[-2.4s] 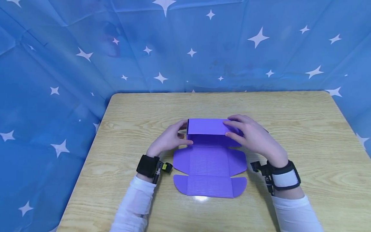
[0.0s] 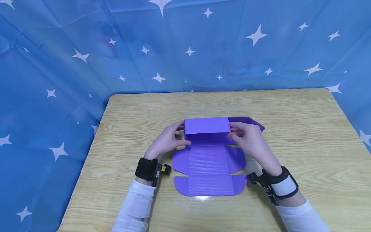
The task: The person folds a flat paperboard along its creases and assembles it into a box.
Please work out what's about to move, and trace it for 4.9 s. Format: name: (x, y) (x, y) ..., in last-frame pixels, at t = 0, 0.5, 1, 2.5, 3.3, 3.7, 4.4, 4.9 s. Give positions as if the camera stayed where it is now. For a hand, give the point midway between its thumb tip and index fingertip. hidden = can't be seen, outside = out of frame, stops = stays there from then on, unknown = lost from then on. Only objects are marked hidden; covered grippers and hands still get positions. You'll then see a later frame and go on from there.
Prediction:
right hand: (227, 129) (227, 129) (230, 131) (228, 138) (229, 139) (230, 139) (232, 127) (244, 120)

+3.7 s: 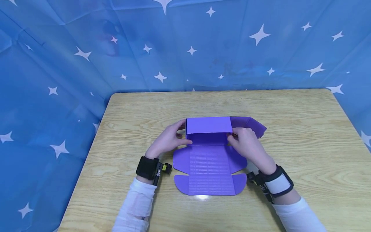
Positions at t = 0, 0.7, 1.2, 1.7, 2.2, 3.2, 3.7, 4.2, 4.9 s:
right hand: (231, 138) (233, 127) (245, 120) (247, 128) (238, 142) (236, 146) (236, 141) (226, 136) (224, 134)

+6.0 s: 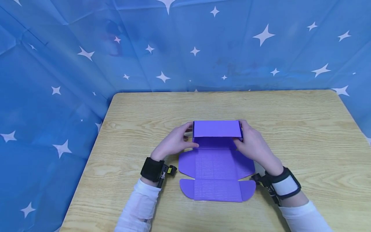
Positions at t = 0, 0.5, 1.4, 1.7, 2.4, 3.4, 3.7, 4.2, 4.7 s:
purple paperboard box: (216, 156) (217, 157) (216, 158) (216, 158) (213, 152) (212, 145) stops
left hand: (198, 134) (199, 134) (198, 134) (198, 134) (193, 131) (187, 126) (185, 130) (191, 111) (200, 112)
right hand: (236, 130) (236, 130) (233, 136) (232, 137) (235, 139) (233, 131) (229, 122) (245, 132) (248, 137)

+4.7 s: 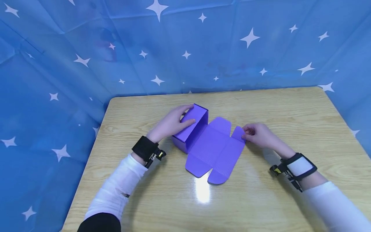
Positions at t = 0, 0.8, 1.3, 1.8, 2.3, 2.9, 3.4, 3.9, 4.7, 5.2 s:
purple paperboard box: (207, 142) (209, 142) (208, 142) (207, 139) (210, 138) (210, 137) (208, 138) (208, 139) (208, 126) (208, 123)
left hand: (194, 113) (187, 125) (188, 119) (184, 125) (187, 136) (175, 123) (179, 128) (183, 129) (179, 113) (178, 113)
right hand: (240, 135) (222, 113) (243, 150) (239, 132) (227, 114) (237, 121) (232, 131) (228, 133) (231, 114) (232, 110)

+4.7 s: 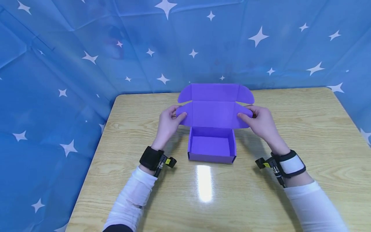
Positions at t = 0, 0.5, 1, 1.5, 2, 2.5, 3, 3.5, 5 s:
left hand: (185, 111) (184, 112) (183, 112) (180, 112) (183, 113) (189, 114) (189, 113) (190, 114) (190, 117)
right hand: (237, 113) (239, 110) (239, 112) (243, 113) (242, 113) (237, 114) (234, 115) (234, 115) (232, 119)

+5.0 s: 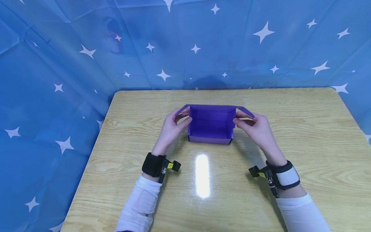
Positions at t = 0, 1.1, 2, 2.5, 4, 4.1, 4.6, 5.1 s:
purple paperboard box: (212, 124) (211, 124) (211, 127) (210, 127) (210, 132) stops
left hand: (190, 115) (191, 101) (195, 111) (196, 116) (200, 132) (200, 133) stops
right hand: (233, 117) (229, 101) (227, 112) (226, 118) (223, 135) (222, 136) (222, 138) (222, 132)

